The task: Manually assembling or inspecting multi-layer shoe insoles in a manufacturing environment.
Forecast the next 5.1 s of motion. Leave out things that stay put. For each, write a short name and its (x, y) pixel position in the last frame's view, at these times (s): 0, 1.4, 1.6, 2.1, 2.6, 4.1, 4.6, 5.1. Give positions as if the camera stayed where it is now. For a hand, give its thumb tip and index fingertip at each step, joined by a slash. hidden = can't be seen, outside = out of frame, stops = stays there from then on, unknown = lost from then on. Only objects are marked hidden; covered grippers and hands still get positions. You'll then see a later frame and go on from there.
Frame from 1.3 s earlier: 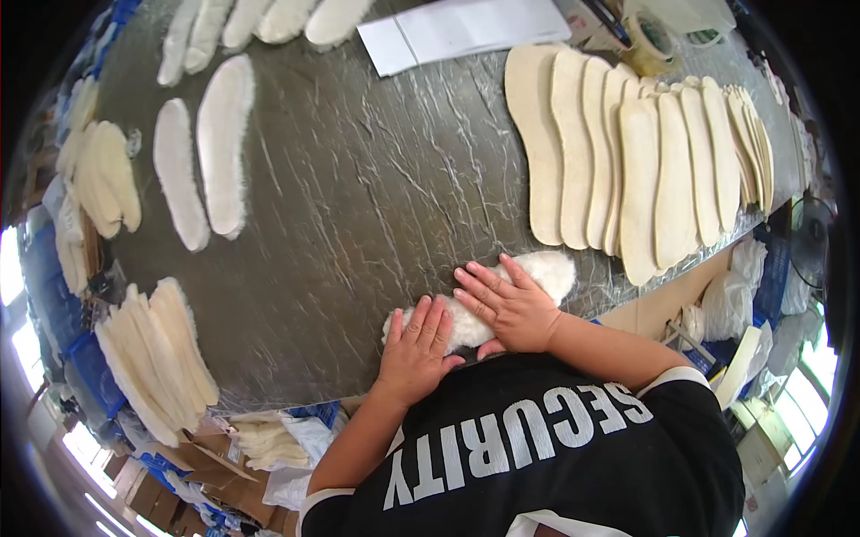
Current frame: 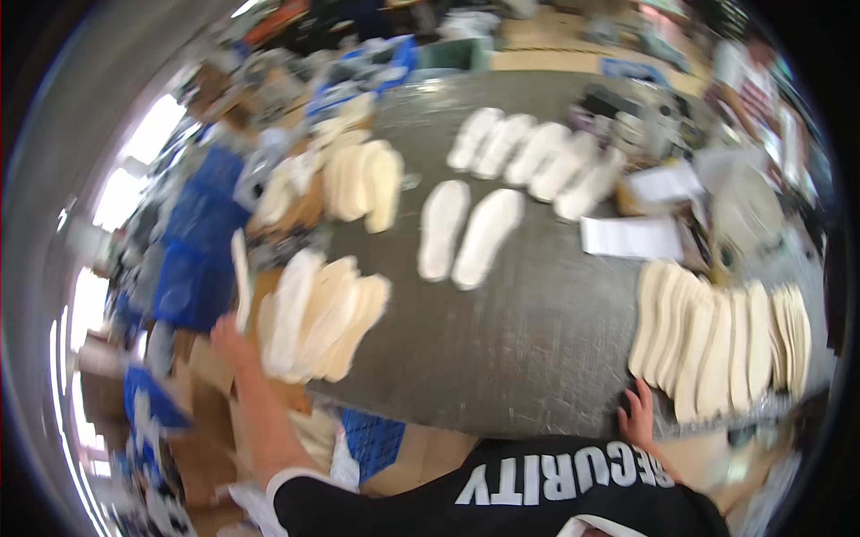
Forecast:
fleece-topped layered insole: (242, 279) (281, 312) stops
white fleece insole liner: (486, 236) (468, 228) (474, 245) (507, 385) (559, 391) (561, 360) stops
cream felt insole: (719, 352) (714, 345) (741, 331) (705, 378) (625, 378) (565, 372) stops
left hand: (236, 325)/(232, 317) (450, 274)/(439, 263) (460, 299)/(450, 289) (457, 405)/(442, 390) (583, 406)/(561, 358) (474, 424)/(484, 398) stops
right hand: (619, 414)/(626, 393) (705, 406)/(708, 400) (748, 378)/(751, 376) (752, 360)/(756, 355) (662, 367)/(669, 365) (569, 405)/(562, 378) stops

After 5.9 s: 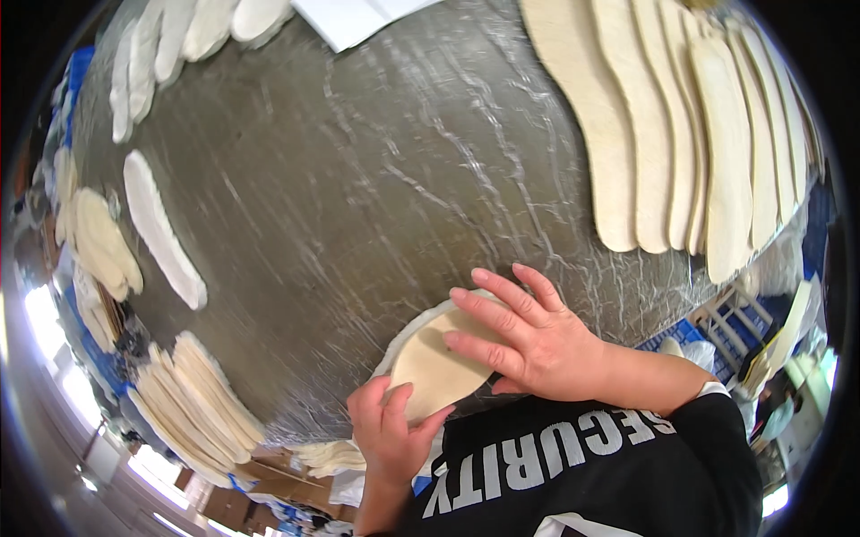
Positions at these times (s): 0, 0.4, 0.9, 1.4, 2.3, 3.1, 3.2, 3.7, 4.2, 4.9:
white fleece insole liner: (414, 326) (413, 343) (427, 342) (430, 321) (387, 347) (365, 361) (372, 354) (368, 336) (373, 334) (366, 336)
cream felt insole: (441, 362) (439, 368) (442, 372) (449, 351) (413, 375) (402, 361) (399, 362) (408, 356) (415, 350) (413, 349)
left hand: (444, 412)/(405, 389) (411, 410)/(380, 392) (392, 404)/(383, 397) (371, 413)/(364, 404) (387, 382)/(392, 376) (360, 380)/(351, 368) (381, 369)/(370, 358) (377, 367)/(379, 364) (384, 371)/(388, 373) (382, 374)/(376, 375)
right hand: (501, 385)/(448, 339) (510, 379)/(447, 331) (495, 402)/(443, 366) (506, 370)/(467, 326) (442, 388)/(381, 388) (438, 377)/(357, 357) (435, 381)/(354, 357) (445, 378)/(373, 354) (447, 365)/(382, 350) (425, 370)/(380, 332)

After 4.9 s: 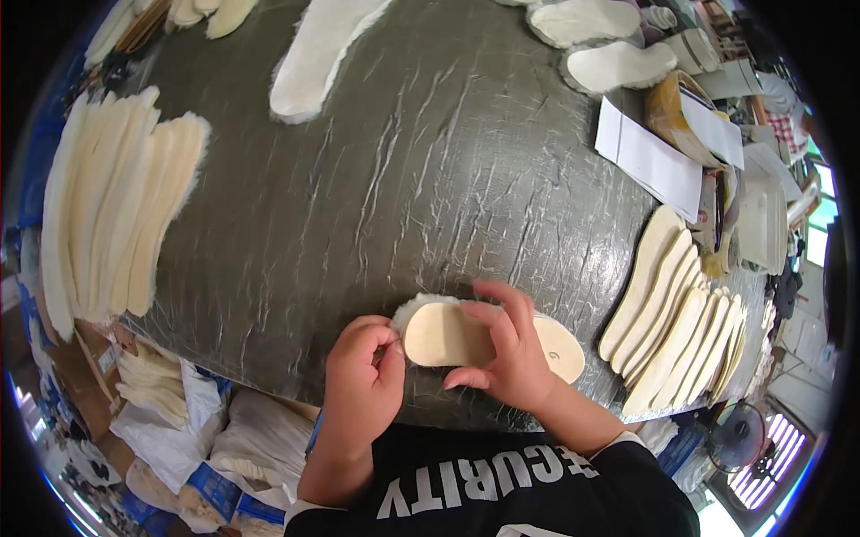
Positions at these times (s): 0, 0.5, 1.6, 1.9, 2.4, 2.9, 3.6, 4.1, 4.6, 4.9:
white fleece insole liner: (423, 301) (412, 315) (434, 311) (434, 315) (440, 331) (458, 342) (476, 351) (478, 353) (489, 361) (476, 331)
cream felt insole: (470, 337) (454, 336) (468, 353) (474, 359) (474, 367) (486, 363) (501, 381) (492, 377) (508, 390) (524, 387)
left hand: (396, 344)/(392, 340) (389, 339)/(388, 337) (416, 341)/(415, 340) (416, 339)/(417, 337) (432, 355)/(427, 339) (426, 355)/(411, 345) (472, 380)/(470, 372) (474, 364)/(470, 358) (469, 363)/(467, 366) (466, 364)/(477, 325)
right hand: (449, 362)/(465, 306) (434, 341)/(440, 322) (452, 321)/(461, 310) (454, 323)/(460, 309) (459, 348)/(471, 339) (470, 378)/(473, 333) (480, 356)/(487, 356) (481, 350)/(485, 351) (486, 380)/(487, 358) (521, 339)/(512, 337)

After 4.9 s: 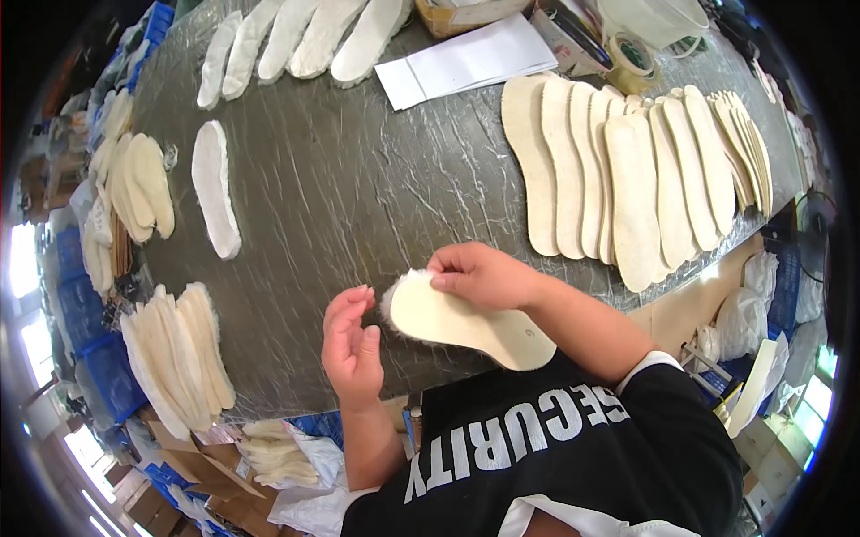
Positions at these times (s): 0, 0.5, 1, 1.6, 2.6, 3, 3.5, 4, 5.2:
white fleece insole liner: (390, 303) (483, 356) (490, 351) (431, 345) (514, 392) (550, 404) (612, 375) (608, 368) (570, 349)
cream felt insole: (466, 324) (491, 331) (498, 335) (436, 328) (497, 381) (550, 386) (609, 358) (609, 349) (574, 323)
left hand: (384, 331)/(361, 304) (450, 352)/(430, 318) (432, 333)/(416, 325) (366, 323)/(368, 318) (498, 406)/(489, 394) (551, 409)/(543, 400) (570, 390)/(577, 400) (569, 372)/(577, 372) (551, 350)/(557, 358)
right hand: (429, 289)/(432, 291) (439, 284)/(437, 299) (429, 295)/(417, 302) (447, 350)/(449, 334) (516, 371)/(494, 356) (574, 379)/(537, 352) (633, 358)/(618, 343) (624, 362)/(615, 349) (562, 334)/(572, 321)

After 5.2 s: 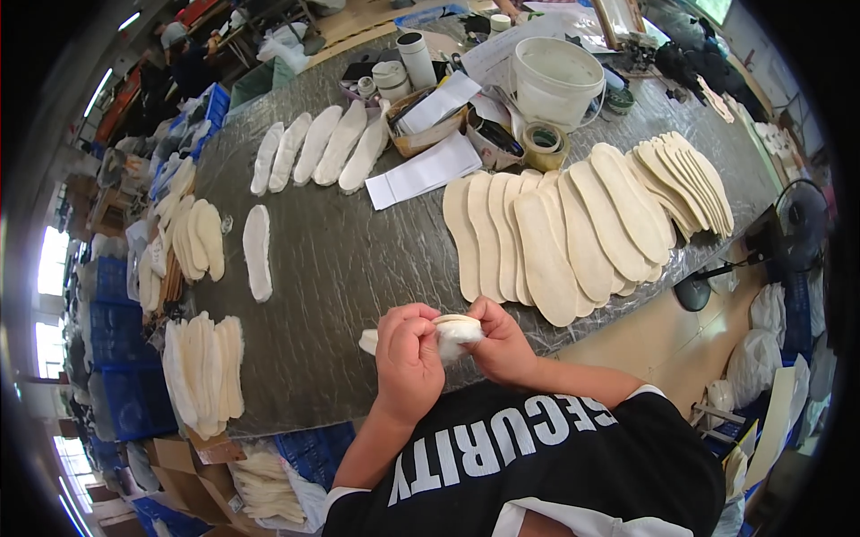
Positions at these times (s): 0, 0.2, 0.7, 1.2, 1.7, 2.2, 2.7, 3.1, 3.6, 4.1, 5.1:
white fleece insole liner: (454, 340) (458, 346) (458, 368) (459, 372) (464, 372) (464, 374) (458, 378) (460, 374) (462, 372) (428, 369) (173, 371)
cream felt insole: (454, 321) (456, 330) (460, 343) (460, 347) (462, 352) (459, 351) (460, 357) (460, 349) (461, 350) (423, 353) (179, 372)
left hand: (429, 331)/(428, 331) (430, 338)/(430, 341) (446, 350)/(443, 351) (442, 352)/(438, 356) (453, 375)/(439, 362) (442, 374)/(438, 369) (437, 362)/(433, 368) (440, 366)/(432, 363) (443, 375)/(434, 358) (405, 387)/(395, 368) (277, 309)/(277, 308)
right hand: (457, 337)/(464, 328) (463, 350)/(468, 335) (450, 356)/(444, 348) (453, 364)/(457, 348) (470, 356)/(472, 353) (463, 363)/(467, 353) (454, 376)/(457, 357) (460, 361)/(464, 354) (470, 349)/(472, 350) (460, 333)/(448, 333) (425, 339)/(421, 338)

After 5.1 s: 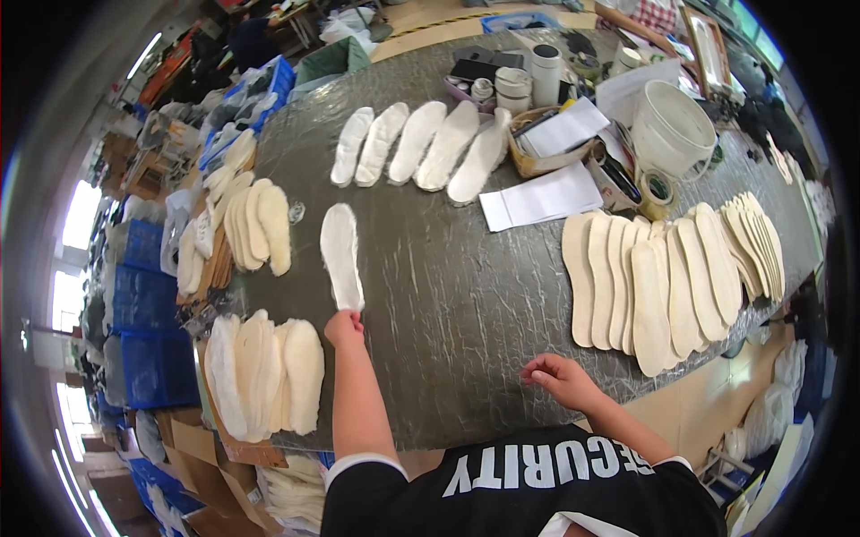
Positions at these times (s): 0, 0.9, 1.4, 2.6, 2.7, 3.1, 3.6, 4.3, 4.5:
white fleece insole liner: (341, 258) (417, 370) (447, 376) (588, 361) (588, 361) (527, 362) (513, 358) stops
cream felt insole: (650, 307) (650, 307) (650, 307) (560, 347) (554, 371) (478, 385) (488, 384) (496, 380) (496, 380)
left hand: (349, 311)/(349, 310) (379, 431)/(381, 425) (384, 414)/(388, 408) (571, 358)/(587, 323) (551, 385)/(552, 340) (461, 423)/(462, 390) (467, 418)/(472, 387) stops
right hand: (532, 376)/(525, 373) (482, 329)/(483, 321) (516, 339)/(515, 334) (610, 356)/(605, 347) (601, 354)/(589, 346) (546, 387)/(537, 369) stops

